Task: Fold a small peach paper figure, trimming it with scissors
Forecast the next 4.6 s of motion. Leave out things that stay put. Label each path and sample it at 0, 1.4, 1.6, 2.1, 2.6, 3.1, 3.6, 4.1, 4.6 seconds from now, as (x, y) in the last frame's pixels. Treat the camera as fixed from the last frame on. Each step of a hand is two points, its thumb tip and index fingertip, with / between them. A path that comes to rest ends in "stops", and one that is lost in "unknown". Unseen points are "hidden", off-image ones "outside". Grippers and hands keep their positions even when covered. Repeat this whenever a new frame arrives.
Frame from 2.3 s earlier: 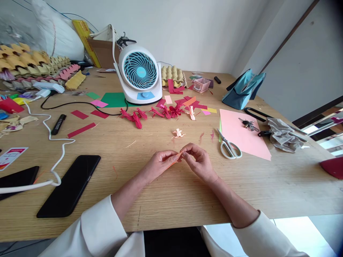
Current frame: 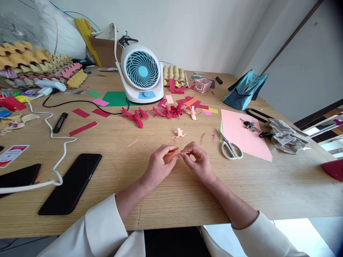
folded peach paper: (173, 156) (178, 158) (178, 157) (173, 157) (175, 152) (177, 153) stops
left hand: (178, 155)/(179, 151) (178, 155)/(175, 158) (176, 155)/(173, 158) (176, 149)/(174, 154) (174, 152)/(177, 153) (176, 154)/(177, 155) (176, 155)/(177, 157) (174, 156)/(177, 161) (173, 154)/(173, 158)
right hand: (182, 154)/(183, 156) (182, 159)/(177, 160) (181, 159)/(176, 159) (181, 159)/(172, 157) (182, 154)/(181, 150) (181, 154)/(181, 154) (181, 156)/(181, 158) (182, 156)/(181, 159) (185, 151)/(186, 155)

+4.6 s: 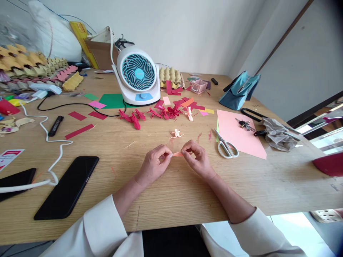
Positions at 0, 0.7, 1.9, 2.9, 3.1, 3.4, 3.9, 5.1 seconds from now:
folded peach paper: (176, 154) (180, 148) (173, 160) (173, 158) (172, 157) (169, 155) (172, 151) (172, 151)
left hand: (170, 155)/(170, 159) (178, 156)/(174, 160) (174, 153)/(169, 159) (173, 152)/(168, 159) (172, 151)/(167, 157) (170, 148)/(165, 154) (174, 153)/(167, 160) (171, 149)/(168, 157)
right hand: (182, 151)/(183, 155) (179, 151)/(180, 155) (169, 162)/(179, 166) (170, 163)/(179, 169) (170, 163)/(178, 169) (171, 165)/(179, 169) (171, 159)/(181, 165) (172, 159)/(182, 165)

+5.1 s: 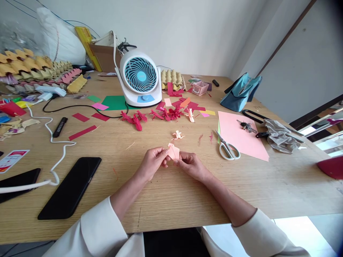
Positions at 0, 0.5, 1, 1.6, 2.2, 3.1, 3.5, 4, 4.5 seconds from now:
folded peach paper: (174, 152) (173, 152) (174, 153) (170, 162) (172, 152) (174, 159) (174, 161) stops
right hand: (174, 160)/(183, 166) (173, 160)/(182, 166) (173, 161)/(184, 166) (170, 169)/(181, 171) (173, 160)/(181, 166) (176, 155)/(177, 157) (176, 157)/(179, 160) (175, 158)/(179, 162) (176, 157)/(181, 162)

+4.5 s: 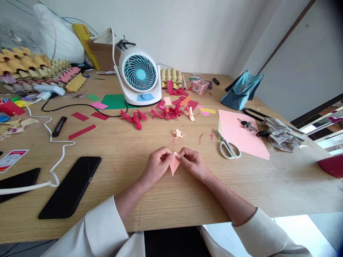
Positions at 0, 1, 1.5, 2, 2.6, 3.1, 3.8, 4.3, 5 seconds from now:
folded peach paper: (175, 163) (178, 155) (175, 150) (176, 150) (175, 149) (175, 150) (175, 151) (175, 152) (175, 162)
left hand: (175, 153)/(172, 161) (177, 160)/(174, 159) (175, 152)/(173, 149) (173, 155)/(175, 148) (171, 153)/(174, 146) (173, 153)/(174, 146) (177, 156)/(176, 148) (176, 158)/(176, 148) (174, 165)/(177, 162)
right hand: (176, 156)/(181, 161) (178, 152)/(181, 156) (177, 154)/(180, 160) (177, 153)/(181, 161) (180, 151)/(180, 152) (179, 152)/(179, 147) (179, 153)/(178, 149) (180, 155)/(178, 151) (180, 161)/(180, 164)

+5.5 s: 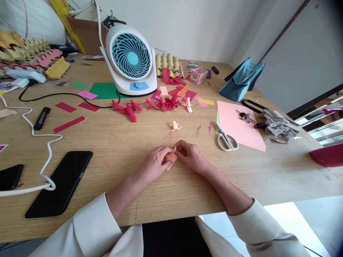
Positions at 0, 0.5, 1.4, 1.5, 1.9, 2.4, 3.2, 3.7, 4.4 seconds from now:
right hand: (177, 153)/(175, 152) (176, 153)/(174, 146) (181, 151)/(177, 148) (180, 153)/(175, 153) (180, 165)/(171, 160) (180, 164)/(171, 158) (179, 165)/(172, 160) stops

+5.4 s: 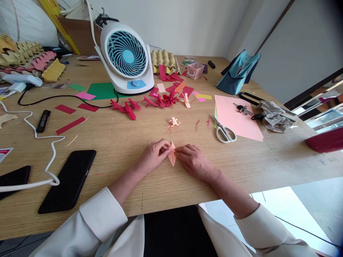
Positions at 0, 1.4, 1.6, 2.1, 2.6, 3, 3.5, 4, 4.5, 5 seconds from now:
left hand: (170, 150)/(171, 149) (163, 158)/(172, 151) (165, 158)/(174, 151) (167, 163)/(174, 151) (167, 166)/(177, 151) (167, 171)/(178, 154) (169, 174)/(179, 155) stops
right hand: (181, 159)/(174, 155) (180, 159)/(173, 156) (181, 159)/(173, 154) (181, 160)/(172, 152) (183, 160)/(174, 153) (184, 158)/(175, 156) (183, 157)/(174, 156) (182, 160)/(176, 162) (183, 160)/(178, 166) (181, 164)/(177, 169)

